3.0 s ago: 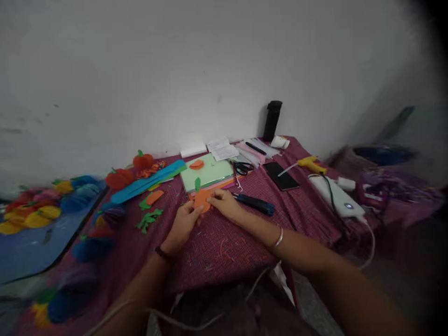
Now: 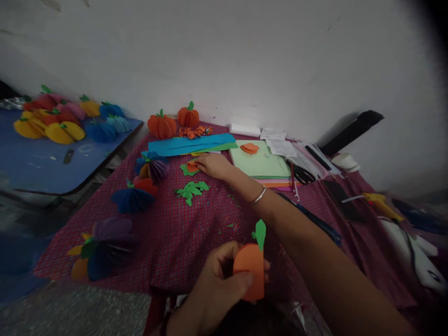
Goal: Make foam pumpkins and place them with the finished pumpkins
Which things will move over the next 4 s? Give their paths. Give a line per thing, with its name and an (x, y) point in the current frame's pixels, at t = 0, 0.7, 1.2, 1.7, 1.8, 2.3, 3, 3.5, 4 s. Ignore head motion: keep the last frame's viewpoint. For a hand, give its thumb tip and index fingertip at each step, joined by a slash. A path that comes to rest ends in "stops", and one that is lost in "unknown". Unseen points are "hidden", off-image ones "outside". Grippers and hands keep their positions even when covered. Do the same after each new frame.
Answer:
orange foam pumpkin with green leaf: (250, 270) (250, 270) (254, 273) (250, 272) (246, 266) (251, 203) (265, 184) (265, 185) (271, 181)
orange foam cutout: hidden (193, 165) (191, 165) (193, 157) (201, 144) (284, 180) (301, 185) (296, 189) (284, 195)
left hand: (262, 275)/(258, 266) (263, 278)/(259, 267) (265, 282)/(263, 269) (261, 278)/(257, 265) (256, 270)/(253, 256) (261, 208)/(247, 202) (265, 186)/(262, 181) (262, 185)/(263, 182) (272, 189)/(275, 184)

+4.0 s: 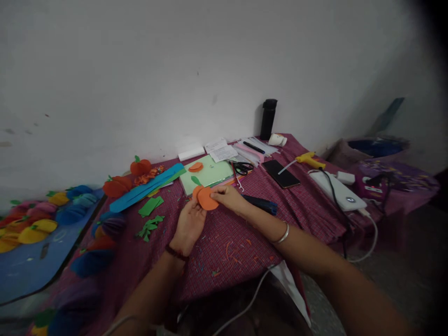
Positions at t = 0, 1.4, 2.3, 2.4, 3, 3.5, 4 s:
orange foam pumpkin with green leaf: (197, 193) (199, 190) (200, 195) (200, 194) (186, 193) (195, 196) (201, 194)
orange foam cutout: (208, 199) (205, 200) (218, 181) (217, 182) (209, 211) (206, 204) (210, 203)
left hand: (201, 198)/(201, 193) (200, 198)/(199, 194) (200, 200)/(196, 200) (202, 200)/(197, 200) (188, 197)/(185, 199) (198, 201)/(192, 194) (207, 204)/(205, 199)
right hand: (208, 196)/(209, 197) (207, 200)/(213, 201) (220, 183)/(225, 185) (218, 185)/(224, 187) (209, 212)/(211, 206) (208, 206)/(215, 204) (210, 201)/(214, 201)

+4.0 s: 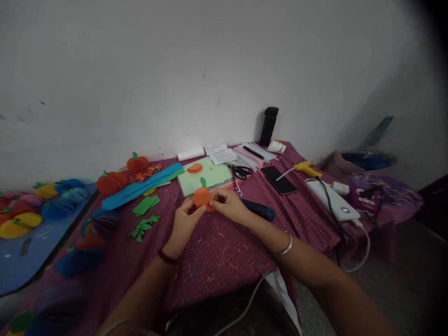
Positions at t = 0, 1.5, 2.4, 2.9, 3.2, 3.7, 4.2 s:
orange foam pumpkin with green leaf: (202, 196) (204, 212) (206, 213) (206, 213) (206, 213) (206, 213) (216, 209)
orange foam cutout: (209, 205) (223, 182) (217, 221) (219, 221) (215, 213) (187, 205) (208, 218)
left hand: (206, 206)/(204, 201) (203, 211)/(196, 211) (215, 225)/(212, 228) (215, 223)/(212, 229) (216, 218)/(212, 221) (188, 205)/(183, 206) (210, 216)/(206, 220)
right hand: (209, 203)/(213, 204) (221, 187)/(222, 184) (226, 220)/(226, 220) (225, 221)/(227, 224) (219, 213)/(224, 215) (225, 210)/(224, 211) (219, 217)/(215, 215)

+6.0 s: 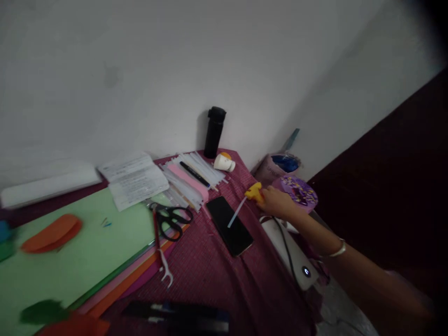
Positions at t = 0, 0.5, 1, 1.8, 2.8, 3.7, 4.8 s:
yellow hot glue gun: (254, 192) (231, 250) hidden hidden hidden (109, 324) (121, 322)

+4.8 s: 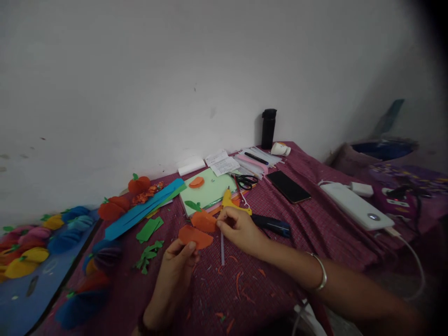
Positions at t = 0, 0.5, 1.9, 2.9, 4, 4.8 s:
orange foam pumpkin with green leaf: (204, 220) (200, 227) (199, 232) (195, 235) (200, 239) (204, 239)
orange foam cutout: (195, 237) (197, 239) (196, 239) (196, 242) (201, 246) (207, 246)
left hand: (196, 244)/(193, 242) (196, 246)/(196, 232) (199, 245)/(199, 240) (197, 245)/(200, 241) (198, 251)/(202, 249) (204, 251)/(207, 251)
right hand: (219, 222)/(221, 226) (218, 230)/(219, 235) (216, 235)/(215, 243) (214, 236)/(212, 243) (219, 240)/(209, 236) (212, 241)/(215, 240)

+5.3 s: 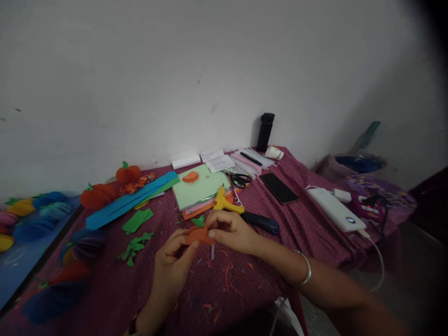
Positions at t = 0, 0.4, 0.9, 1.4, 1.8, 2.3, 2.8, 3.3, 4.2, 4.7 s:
left hand: (198, 241)/(199, 243) (198, 241)/(199, 246) (195, 242)/(197, 250) (195, 242)/(198, 250) (197, 244)/(201, 251) (193, 241)/(198, 246) (195, 241)/(197, 250) (196, 238)/(196, 249) (203, 241)/(204, 235) (197, 237)/(199, 231)
right hand: (206, 235)/(208, 233) (205, 234)/(208, 233) (207, 235)/(211, 236) (208, 236)/(214, 238) (211, 235)/(217, 239) (212, 222)/(218, 229) (211, 225)/(216, 232) (211, 223)/(219, 230) (213, 213)/(211, 229) (215, 223)/(222, 233)

